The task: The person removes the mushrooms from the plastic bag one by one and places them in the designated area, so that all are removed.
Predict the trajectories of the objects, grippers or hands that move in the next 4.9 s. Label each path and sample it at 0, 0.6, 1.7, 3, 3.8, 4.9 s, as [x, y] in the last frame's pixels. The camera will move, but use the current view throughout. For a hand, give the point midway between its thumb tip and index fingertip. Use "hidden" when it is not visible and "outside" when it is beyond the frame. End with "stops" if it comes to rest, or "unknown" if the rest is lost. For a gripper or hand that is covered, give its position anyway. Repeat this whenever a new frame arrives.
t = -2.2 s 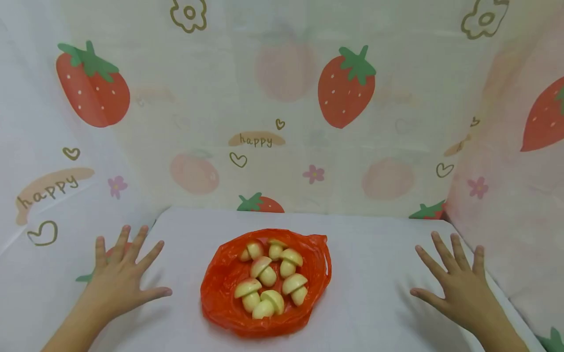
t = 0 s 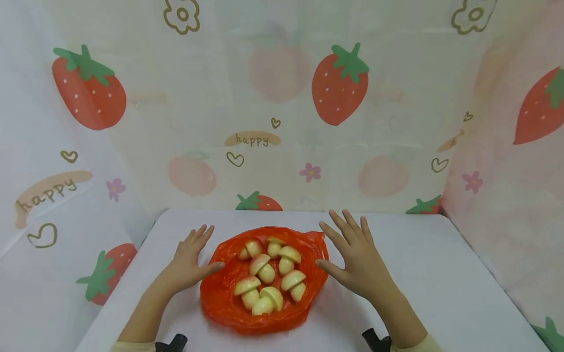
cream toy mushroom: [267, 302] [267, 302] [267, 302] [267, 302] [267, 295] [322, 259]
left hand: [220, 242] [229, 246] [227, 250] [228, 254] [222, 258] [223, 259]
right hand: [312, 239] [283, 254] [267, 277] [270, 288] [271, 279] [323, 245]

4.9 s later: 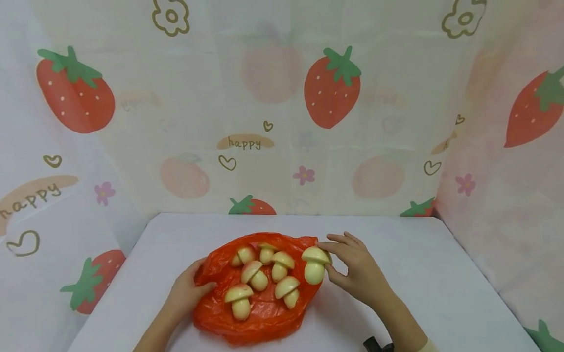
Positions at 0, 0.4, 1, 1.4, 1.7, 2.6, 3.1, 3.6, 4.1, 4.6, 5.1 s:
cream toy mushroom: [316, 264] [332, 253] [347, 250] [344, 249] [342, 248] [340, 251] [337, 251] stops
right hand: [316, 250] [332, 241] [345, 238] [341, 237] [339, 236] [338, 237] [338, 237] [340, 233] [331, 226] [298, 222] [260, 227]

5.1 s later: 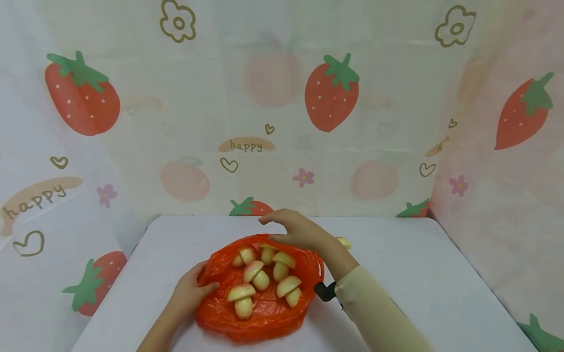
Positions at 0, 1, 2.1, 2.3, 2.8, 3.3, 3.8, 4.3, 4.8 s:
toy mushroom with pinkish cap: [256, 275] [255, 276] [254, 273] [254, 269] [254, 260] [260, 258] [275, 253] [300, 250] [328, 252]
right hand: [262, 227] [248, 257] [247, 259] [247, 256] [250, 248] [257, 244] [273, 240] [296, 238] [321, 241]

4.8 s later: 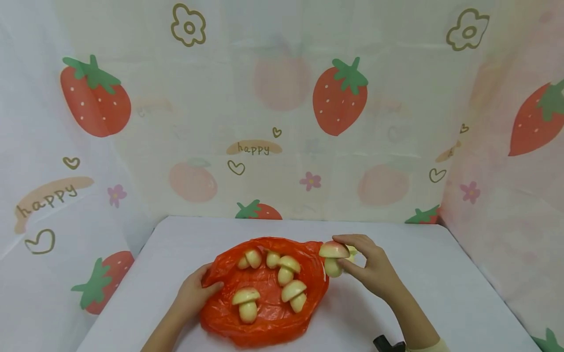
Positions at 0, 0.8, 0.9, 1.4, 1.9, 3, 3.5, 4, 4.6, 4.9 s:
toy mushroom with pinkish cap: [334, 257] [361, 252] [364, 251] [374, 251] [373, 249] [376, 254] stops
right hand: [328, 245] [354, 241] [357, 241] [366, 239] [364, 238] [367, 239] [366, 239] [366, 239] [367, 233] [365, 230]

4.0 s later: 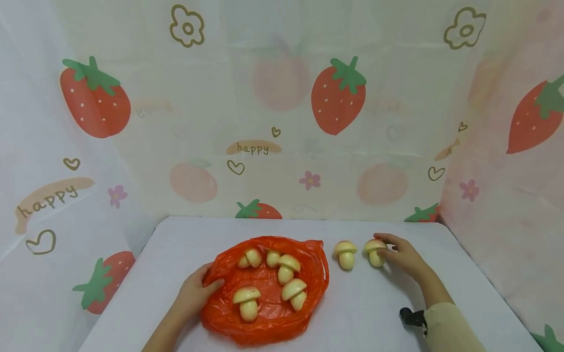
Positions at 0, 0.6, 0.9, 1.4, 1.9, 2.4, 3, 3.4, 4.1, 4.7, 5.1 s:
right hand: [366, 237] [366, 232] [365, 229] [352, 229] [332, 231] [307, 236] [266, 249] [252, 262] [245, 281] [242, 286] [243, 286]

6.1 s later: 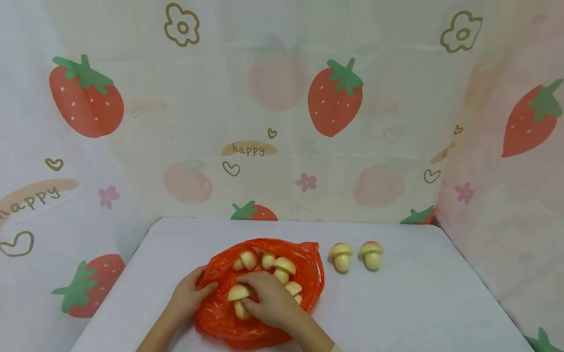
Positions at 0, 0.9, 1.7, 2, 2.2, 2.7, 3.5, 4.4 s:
cream toy mushroom: [241, 300] [257, 274] [296, 260] [314, 261] [327, 265] [356, 266] [393, 263] [402, 253]
right hand: [239, 282] [256, 259] [292, 246] [310, 247] [320, 250] [347, 252] [382, 249] [388, 239]

